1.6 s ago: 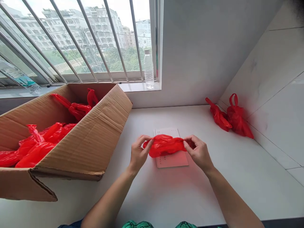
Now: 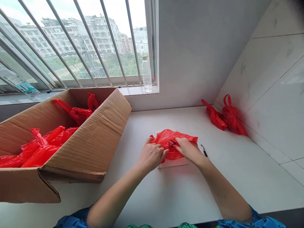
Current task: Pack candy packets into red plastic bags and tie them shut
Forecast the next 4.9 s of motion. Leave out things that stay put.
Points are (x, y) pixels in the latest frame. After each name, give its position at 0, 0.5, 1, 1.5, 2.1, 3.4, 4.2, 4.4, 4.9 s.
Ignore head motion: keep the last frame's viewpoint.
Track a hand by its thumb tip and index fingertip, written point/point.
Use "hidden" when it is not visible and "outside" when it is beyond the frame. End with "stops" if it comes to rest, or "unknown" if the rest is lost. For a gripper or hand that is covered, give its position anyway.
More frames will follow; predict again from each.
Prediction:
left hand: (168, 149)/(162, 159) (163, 156)/(162, 144) (167, 144)/(166, 142) (162, 142)/(163, 141) (160, 144)/(163, 147) (162, 142)/(163, 146) (162, 148)/(162, 152) (161, 150)/(163, 150) (161, 151)/(162, 148)
right hand: (176, 145)/(179, 148) (180, 147)/(176, 145) (180, 137)/(176, 138) (176, 137)/(172, 135) (171, 141)/(169, 141) (165, 148)/(164, 147) (177, 138)/(180, 145) (175, 143)/(175, 147) (175, 148)/(176, 150)

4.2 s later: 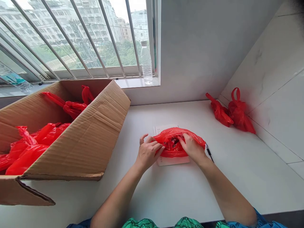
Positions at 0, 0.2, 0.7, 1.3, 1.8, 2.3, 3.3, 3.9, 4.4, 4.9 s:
small dark red candy packet with white label: hidden hidden hidden hidden hidden hidden (175, 144) (173, 144) (172, 144) (167, 141)
small black and white candy packet: hidden hidden hidden (163, 142) (168, 149) (169, 149) (168, 143) stops
left hand: (163, 147)/(163, 150) (162, 148)/(164, 148) (162, 149)/(163, 147) (157, 141)/(160, 148) (164, 148)/(163, 147) (164, 147)/(164, 145) (164, 152)/(160, 151) (162, 148)/(162, 138) (163, 147)/(161, 131) (163, 147)/(161, 148)
right hand: (179, 137)/(182, 144) (177, 141)/(177, 146) (177, 146)/(178, 148) (176, 145)/(172, 143) (168, 148)/(167, 148) (169, 145)/(168, 146) (180, 147)/(171, 141) (179, 140)/(176, 139) (176, 142)/(173, 140) (169, 144)/(170, 145)

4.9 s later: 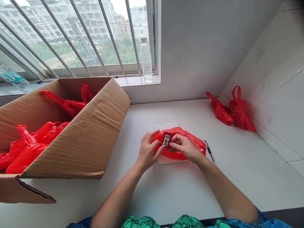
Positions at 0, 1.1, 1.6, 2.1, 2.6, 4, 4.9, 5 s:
red plastic bag of candy: (177, 143) (176, 143) (176, 142) (177, 143) (178, 142) (173, 143) (166, 161) (165, 162)
small dark red candy packet with white label: (167, 140) (175, 148) (175, 148) hidden hidden hidden hidden hidden
small black and white candy packet: (168, 141) (168, 141) (168, 141) (170, 144) (165, 149) hidden hidden hidden
left hand: (163, 146)/(161, 147) (161, 144)/(162, 142) (163, 146)/(163, 136) (162, 144)/(162, 139) (160, 144)/(160, 148) (136, 139)/(136, 136) (174, 142)/(168, 122) (174, 147)/(170, 124)
right hand: (169, 143)/(170, 144) (178, 137)/(180, 145) (176, 138)/(174, 141) (170, 144)/(173, 142) (167, 150)/(168, 148) (207, 119)/(207, 120) (162, 146)/(157, 133) (165, 142)/(159, 137)

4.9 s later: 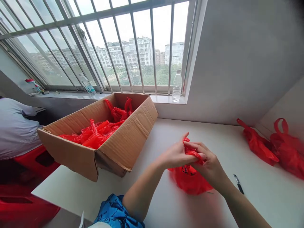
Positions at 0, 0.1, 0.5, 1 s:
red plastic bag of candy: (191, 174) (190, 174) (187, 171) (186, 167)
left hand: (202, 157)/(195, 137) (202, 162)/(197, 140) (189, 146)/(193, 137) (191, 152)/(195, 142)
right hand: (189, 158)/(185, 145) (191, 155)/(185, 149) (202, 149)/(200, 157) (196, 154)/(194, 152)

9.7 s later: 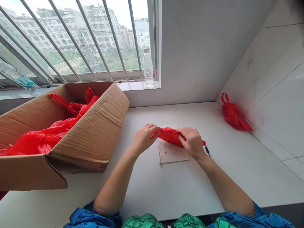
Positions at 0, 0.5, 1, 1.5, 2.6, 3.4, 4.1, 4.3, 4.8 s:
red plastic bag of candy: (171, 136) (173, 138) (170, 130) (166, 145) (168, 158) (171, 151) (167, 148) stops
left hand: (160, 132)/(163, 131) (169, 130)/(171, 131) (151, 120)/(152, 122) (160, 139)/(164, 139) (149, 159)/(153, 162) (158, 160)/(157, 151) (162, 151)/(160, 138) (163, 146)/(162, 148) (164, 161)/(163, 153)
right hand: (180, 134)/(175, 133) (182, 133)/(177, 133) (195, 127)/(193, 128) (171, 145)/(171, 141) (174, 152)/(169, 155) (178, 159)/(179, 151) (178, 151)/(177, 145) (175, 145)/(174, 147) (175, 150)/(166, 148)

